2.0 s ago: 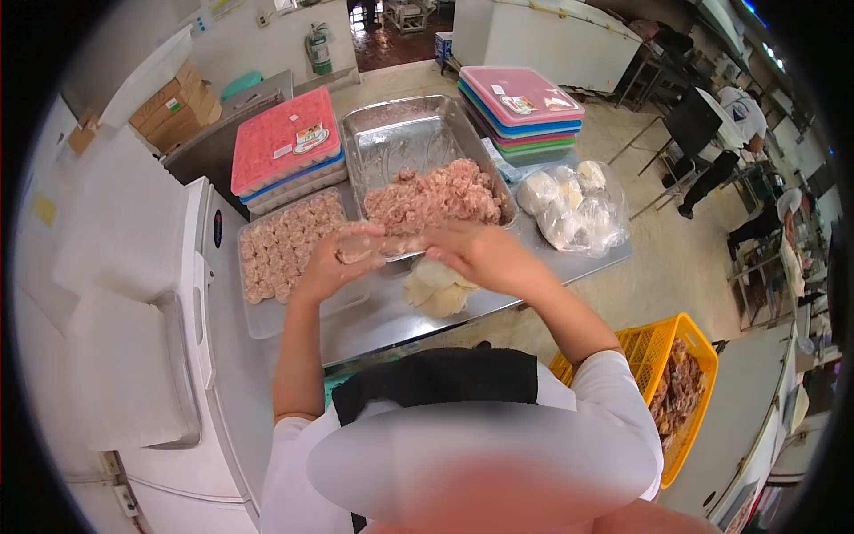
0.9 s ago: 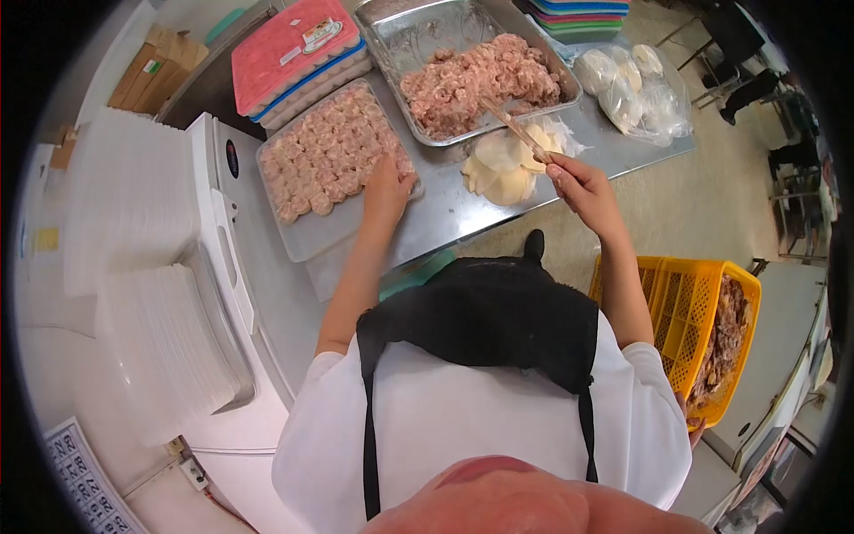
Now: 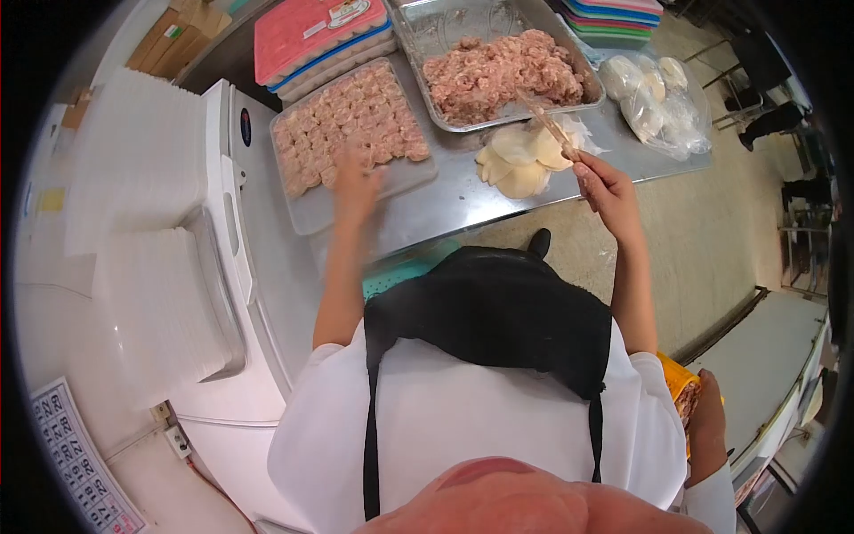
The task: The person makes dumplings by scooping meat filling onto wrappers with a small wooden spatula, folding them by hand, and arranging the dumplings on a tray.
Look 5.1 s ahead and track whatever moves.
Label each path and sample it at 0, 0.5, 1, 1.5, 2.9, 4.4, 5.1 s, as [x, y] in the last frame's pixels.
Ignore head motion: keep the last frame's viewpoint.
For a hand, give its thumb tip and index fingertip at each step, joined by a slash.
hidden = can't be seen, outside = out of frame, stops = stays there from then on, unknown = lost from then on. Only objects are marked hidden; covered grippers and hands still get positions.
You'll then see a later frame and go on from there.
small wooden spatula: [552, 128] [533, 139] [550, 149] [541, 152] [561, 171] [535, 167] [517, 170]
meat dumpling: [330, 178] [332, 183] [421, 168] stops
left hand: [382, 171]/[359, 144] [336, 186]/[311, 165] [417, 169]/[409, 132] [393, 175]/[385, 143] [402, 173]/[381, 154] [397, 173]/[382, 143] [389, 178]/[387, 149]
right hand: [578, 167]/[568, 153] [564, 181]/[558, 169] [580, 194]/[573, 182] [573, 195]/[566, 182] [586, 214]/[582, 200] [568, 209]/[562, 196] [552, 209]/[546, 192]

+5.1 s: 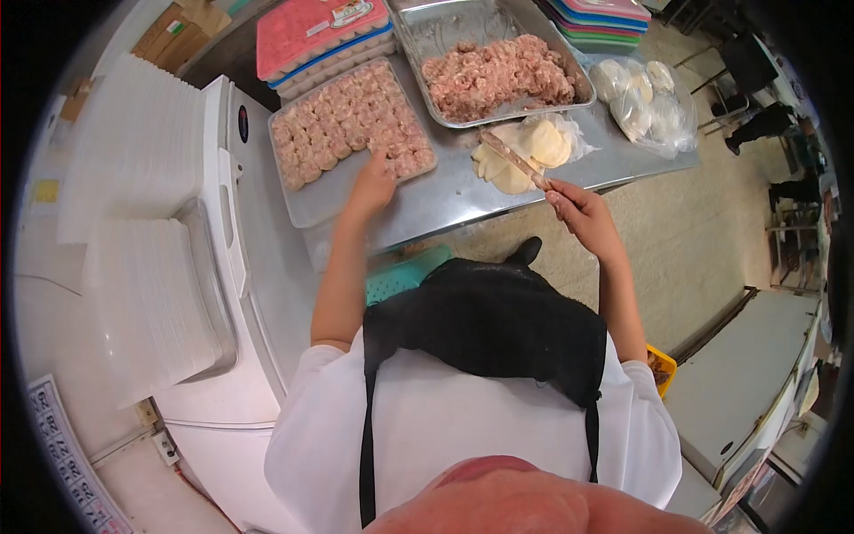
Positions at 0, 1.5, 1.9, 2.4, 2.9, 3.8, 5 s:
small wooden spatula: [515, 160] [566, 94] [553, 85] [570, 91] [558, 91] [535, 92] [558, 60]
round wrapper made into a dumpling: hidden hidden hidden hidden hidden [536, 117] [497, 61]
left hand: [388, 172]/[386, 144] [378, 145]/[373, 121] [538, 152]/[548, 134] [553, 147]/[550, 139] [551, 145]/[549, 135] [526, 119]/[524, 118] [446, 52]/[478, 37]
right hand: [550, 196]/[543, 182] [589, 119]/[583, 114] [576, 95]/[579, 97] [590, 99]/[591, 102] [586, 78]/[585, 80] [559, 105]/[560, 108] [584, 77]/[581, 71]

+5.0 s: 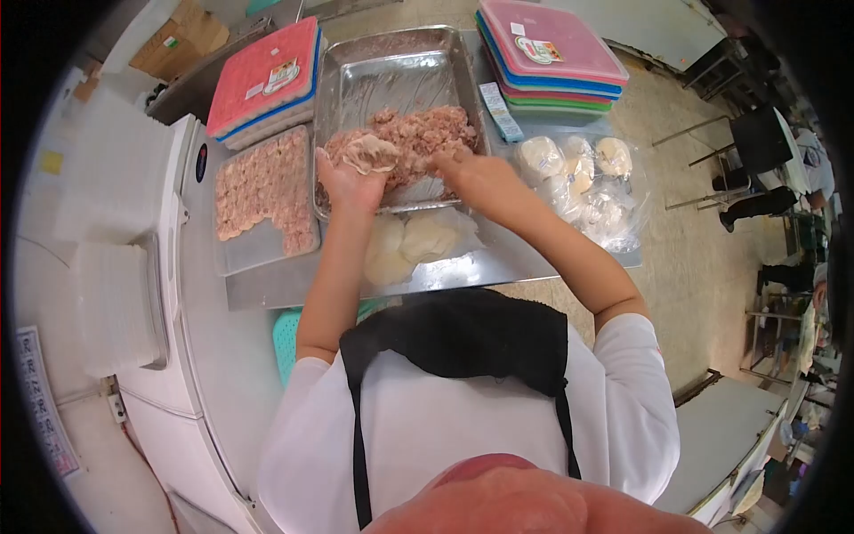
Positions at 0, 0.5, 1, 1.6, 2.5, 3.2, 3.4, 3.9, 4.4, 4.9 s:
small wooden spatula: [420, 160] [444, 125] [453, 145] [449, 159] [340, 217] [328, 227] [371, 213] [405, 209] [466, 150] [465, 171]
round wrapper made into a dumpling: [371, 155] [383, 136] [400, 158] [401, 164] [302, 200] [243, 236] [255, 235] [265, 223] hidden hidden
left hand: [315, 151]/[357, 127] [356, 134]/[368, 117] [412, 170]/[413, 145] [422, 178]/[417, 139] [326, 219]/[320, 197] [252, 251]/[237, 227] [263, 246]/[249, 221] [274, 225]/[254, 202] [272, 230]/[258, 210] [437, 257]/[437, 240]
right hand: [449, 180]/[450, 171] [481, 147]/[471, 130] [481, 155]/[466, 143] [489, 170]/[475, 156] [381, 230]/[374, 211] [355, 254]/[356, 234] [393, 252]/[398, 234] [429, 249]/[436, 237] [499, 157]/[508, 159] [494, 168]/[498, 169]

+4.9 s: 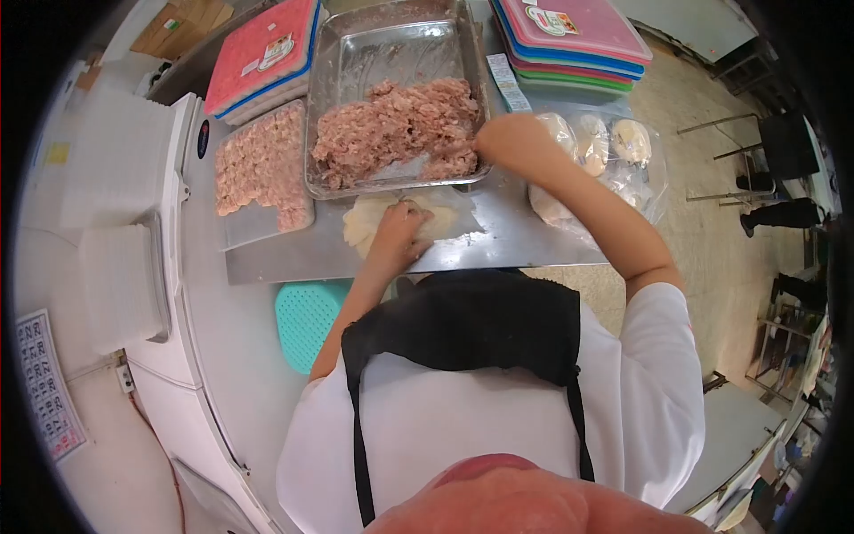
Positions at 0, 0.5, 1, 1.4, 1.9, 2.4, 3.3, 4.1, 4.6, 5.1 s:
small wooden spatula: [460, 148] [460, 167] [440, 151] [440, 140] [400, 148] [398, 139] [412, 128] [352, 176] [302, 205] [395, 213]
round wrapper made into a dumpling: hidden [396, 208] [383, 205] [377, 191] [339, 139] [330, 132] [369, 132] [305, 182] [221, 221] [245, 209]
left hand: [429, 239]/[430, 220] [378, 194]/[386, 189] [384, 209]/[390, 197] [363, 184]/[376, 176] [293, 130]/[336, 110] [299, 115]/[333, 99] [386, 141]/[366, 120] [327, 198]/[321, 171] [236, 238]/[227, 209] [251, 215]/[232, 199]
right hand: [492, 147]/[497, 147] [471, 165]/[485, 169] [448, 160]/[449, 181] [449, 153]/[449, 172] [424, 169]/[429, 154] [429, 146]/[425, 133] [457, 130]/[447, 118] [401, 182]/[397, 160] [318, 225]/[320, 203] [406, 258]/[411, 239]

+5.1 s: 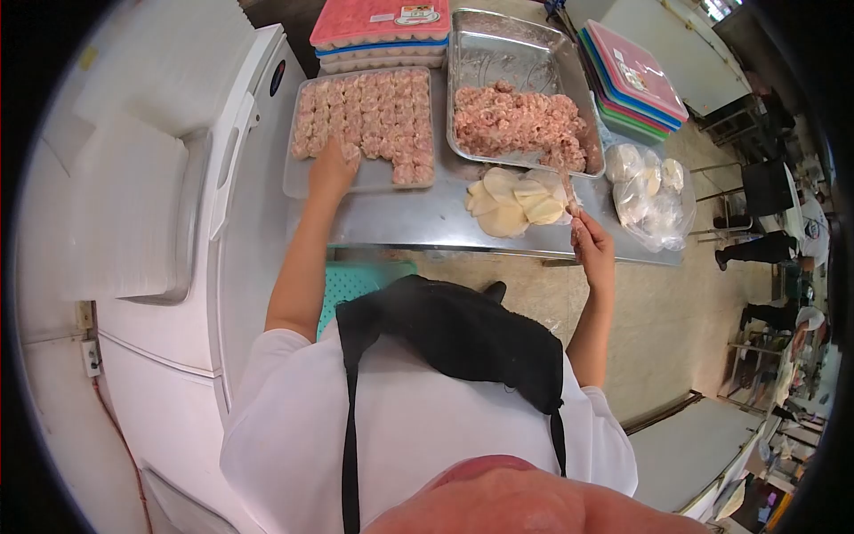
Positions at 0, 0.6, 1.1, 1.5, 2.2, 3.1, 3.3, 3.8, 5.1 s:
small wooden spatula: [566, 183] [559, 156] [575, 169] [574, 159] [559, 159] [591, 128] [576, 128] [595, 123] [599, 117]
round wrapper made into a dumpling: hidden hidden hidden hidden [536, 179] [534, 130] [558, 112] [531, 99] [554, 109]
left hand: [357, 159]/[335, 136] [358, 160]/[344, 128] [530, 197]/[538, 178] [546, 211]/[547, 198] [536, 185]/[525, 174] [519, 106]/[531, 111] [527, 79]/[559, 90] [513, 57]/[537, 77] [568, 120]/[556, 89]
right hand: [574, 221]/[570, 209] [572, 170]/[573, 169] [591, 173]/[593, 177] [593, 164]/[593, 166] [574, 165]/[576, 166] [604, 139]/[589, 147] [589, 155]/[584, 144] [614, 158]/[607, 143] [618, 134]/[607, 126]

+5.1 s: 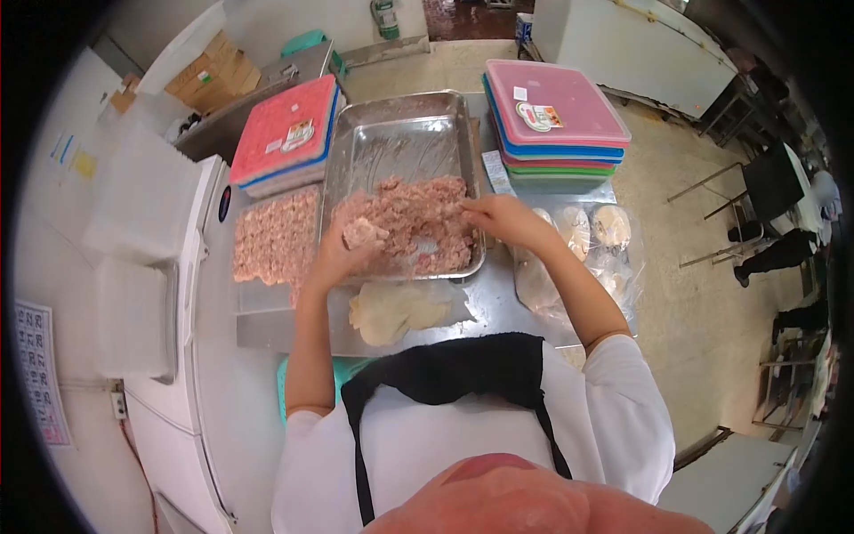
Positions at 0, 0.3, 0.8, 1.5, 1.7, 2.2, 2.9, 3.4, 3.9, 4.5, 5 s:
small wooden spatula: [444, 208] [403, 236] [321, 284] [365, 275] [372, 278] [451, 224] [441, 250] [432, 251] [427, 250] [388, 242] [372, 235]
round wrapper made into a dumpling: [360, 234] [365, 246] [290, 272] [244, 284] [254, 278] hidden hidden hidden hidden hidden hidden
round wrapper made into a dumpling: hidden hidden hidden hidden hidden hidden hidden [407, 299] [404, 292] [340, 221] [340, 217]
left hand: [378, 239]/[365, 207] [382, 258]/[378, 229] [307, 286]/[302, 261] [251, 291]/[235, 272] [261, 285]/[244, 266] [301, 299]/[296, 270] [412, 308]/[411, 302] [405, 300]/[407, 292] [400, 286]/[405, 280] [303, 211]/[335, 199] [298, 203]/[332, 193]
right hand: [470, 222]/[463, 213] [448, 247]/[441, 233] [344, 300]/[345, 280] [381, 314]/[390, 296] [383, 308]/[394, 292] [467, 217]/[478, 219] [466, 242]/[474, 243] [443, 255]/[459, 261] [443, 253]/[454, 266] [410, 255]/[415, 248] [395, 246]/[400, 232]

